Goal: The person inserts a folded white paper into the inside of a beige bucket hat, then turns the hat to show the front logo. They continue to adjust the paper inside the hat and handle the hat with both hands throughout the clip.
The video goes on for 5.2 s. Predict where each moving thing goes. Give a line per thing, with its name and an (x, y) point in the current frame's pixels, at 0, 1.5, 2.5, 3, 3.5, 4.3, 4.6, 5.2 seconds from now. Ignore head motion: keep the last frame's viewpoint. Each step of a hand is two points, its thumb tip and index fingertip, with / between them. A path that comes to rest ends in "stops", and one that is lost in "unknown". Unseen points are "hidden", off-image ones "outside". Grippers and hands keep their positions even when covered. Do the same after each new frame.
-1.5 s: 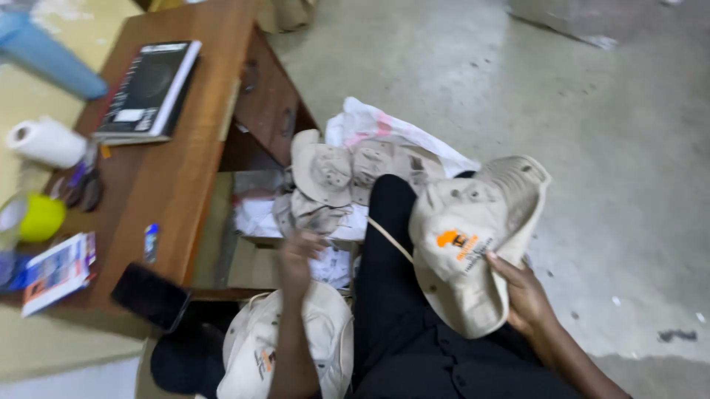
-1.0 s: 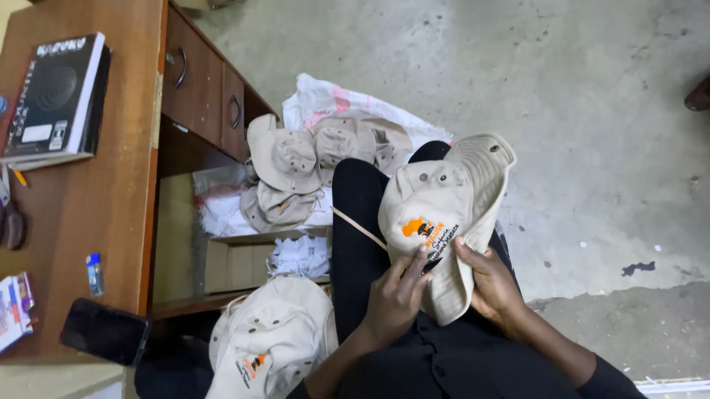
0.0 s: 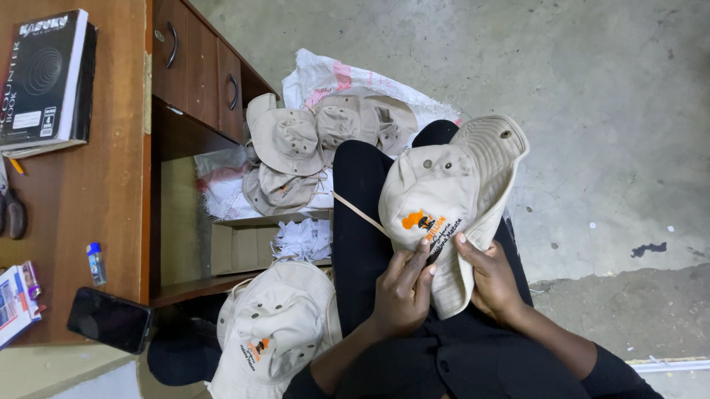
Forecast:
beige bucket hat with orange logo: (447, 207) (444, 210) (447, 207) (442, 203) (442, 202) (433, 201) stops
red thread snips: (427, 258) (425, 258) (414, 256) (417, 257) (409, 258) (421, 259) stops
left hand: (431, 267)/(425, 239) (428, 266)/(422, 241) (419, 265)/(417, 239) (425, 268)/(420, 243) (413, 264)/(410, 243) (418, 272)/(413, 252) stops
right hand: (456, 237)/(443, 232) (451, 242)/(439, 232) (455, 235)/(449, 232) (448, 249)/(448, 230) (448, 248)/(443, 221) (436, 248)/(434, 235) stops

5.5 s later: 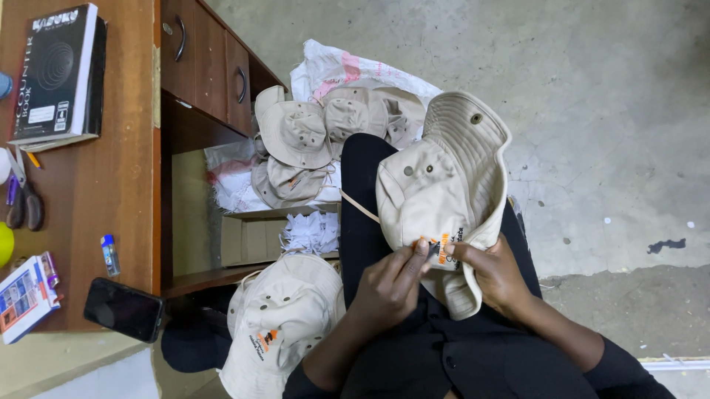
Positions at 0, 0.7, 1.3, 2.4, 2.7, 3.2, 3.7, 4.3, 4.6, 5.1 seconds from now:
beige bucket hat with orange logo: (446, 197) (443, 197) (449, 199) (436, 202) stops
red thread snips: (427, 255) (419, 257) (423, 260) (422, 267) stops
left hand: (424, 265)/(425, 242) (412, 258)/(420, 241) (425, 266)/(425, 241) (420, 274)/(428, 252) stops
right hand: (446, 249)/(444, 239) (444, 253)/(443, 235) (454, 248)/(453, 222) (446, 258)/(442, 232) (447, 255)/(442, 229) (445, 255)/(439, 229) stops

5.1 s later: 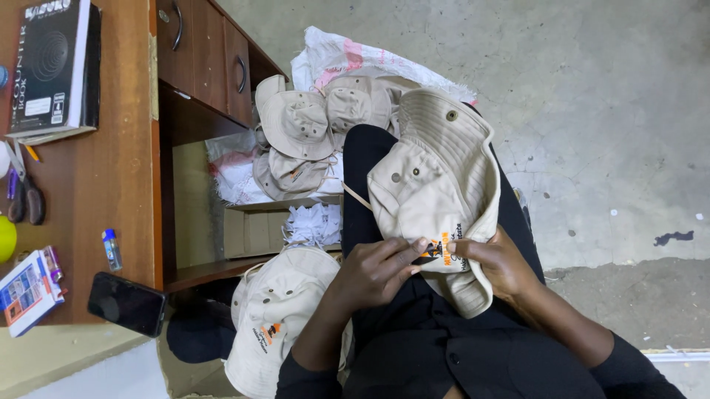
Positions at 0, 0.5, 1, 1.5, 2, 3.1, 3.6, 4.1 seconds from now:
left hand: (418, 264)/(430, 239) (418, 266)/(428, 242) (416, 264)/(426, 244) (419, 265)/(427, 242) (422, 260)/(433, 243) (425, 257)/(437, 240) (435, 269)/(436, 245) (433, 270)/(433, 244)
right hand: (444, 251)/(441, 226) (443, 251)/(440, 227) (443, 251)/(441, 225) (445, 249)/(441, 223) (447, 248)/(441, 223) (446, 244)/(441, 221) (454, 238)/(447, 219) (454, 237)/(448, 218)

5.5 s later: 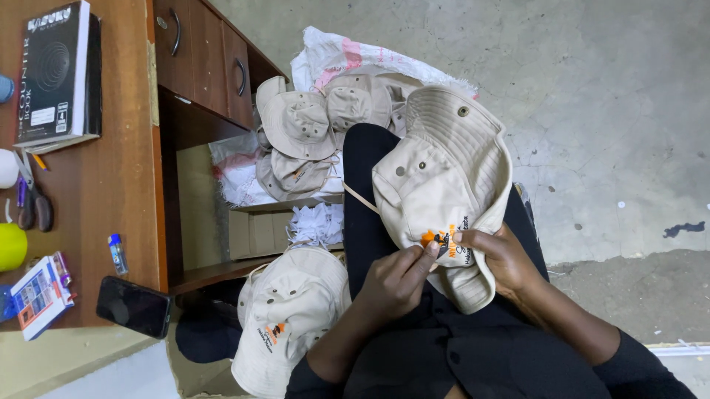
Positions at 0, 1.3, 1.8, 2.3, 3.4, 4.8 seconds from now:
red thread snips: (429, 264) (430, 261) (429, 261) (429, 258) (432, 257) (415, 253)
left hand: (434, 264)/(442, 243) (431, 266)/(437, 246) (430, 263)/(439, 242) (433, 264)/(435, 236) (434, 263)/(438, 238) (421, 252)/(424, 228)

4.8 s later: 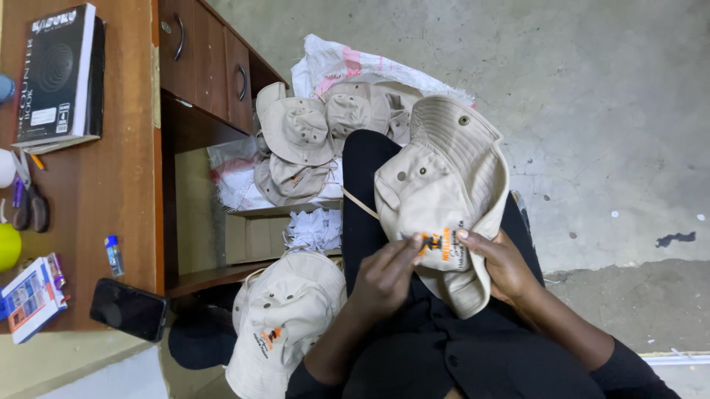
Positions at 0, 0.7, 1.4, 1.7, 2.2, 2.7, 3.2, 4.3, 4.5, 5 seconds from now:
beige bucket hat with orange logo: (445, 198) (430, 203) (430, 202) (429, 202) (435, 201) (435, 202) (432, 202) (430, 206) (464, 197) (451, 139)
red thread snips: (416, 258) (421, 257) (422, 255) (422, 254) (429, 261) (427, 260) (429, 258) (420, 262) (362, 261) (236, 260)
left hand: (421, 257)/(425, 234) (424, 259)/(428, 235) (421, 260)/(428, 242) (421, 257)/(430, 240) (428, 269)/(430, 246) (428, 266)/(435, 245) (431, 262)/(438, 244) (422, 258)/(428, 244) (334, 239)/(333, 224) (138, 251)/(135, 246)
right hand: (455, 238)/(448, 221) (451, 245)/(440, 261) (451, 242)/(439, 259) (452, 247)/(443, 263) (452, 237)/(443, 247) (450, 229)/(445, 249) (449, 227)/(444, 247) (446, 235)/(445, 244) (489, 229)/(482, 222) (473, 243)/(443, 224)

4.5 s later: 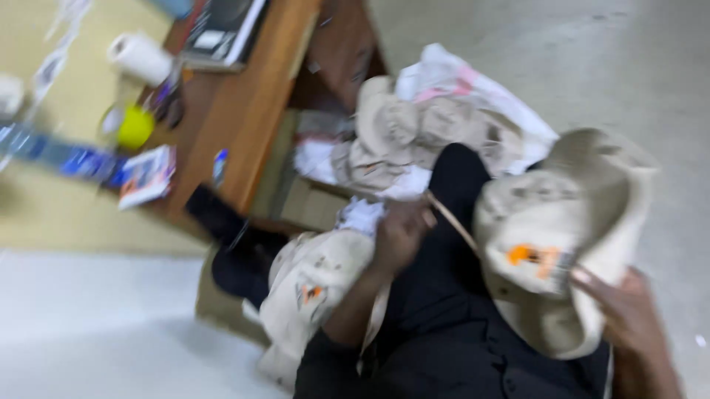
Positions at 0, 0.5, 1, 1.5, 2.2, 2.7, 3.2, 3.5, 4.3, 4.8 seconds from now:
beige bucket hat with orange logo: (560, 238) (572, 178) (522, 218) (514, 210) (537, 218) (536, 220) (526, 211) (552, 228) (547, 211) (547, 209)
red thread snips: (460, 248) (343, 201) (253, 165) stops
white paper piece: hidden (575, 237) (518, 249) (518, 233) (542, 242) (527, 234) (508, 241) (523, 255) (514, 234) (513, 229)
left hand: (416, 224)/(422, 210) (245, 166)/(245, 161) (505, 243)/(503, 235) (496, 236)/(492, 240) (502, 246)/(496, 242) (503, 224)/(505, 230) (499, 238)/(498, 246) (517, 234)/(509, 234) (495, 207)/(486, 203) (494, 221)/(499, 221)
right hand: (576, 280)/(570, 271) (550, 286)/(527, 256) (489, 284)/(489, 261) (509, 250)/(545, 218) (582, 238)/(592, 246) (534, 248)/(565, 224) (492, 264)/(503, 254) (523, 243)/(531, 206) (492, 193)/(491, 191) (517, 182)/(513, 187)

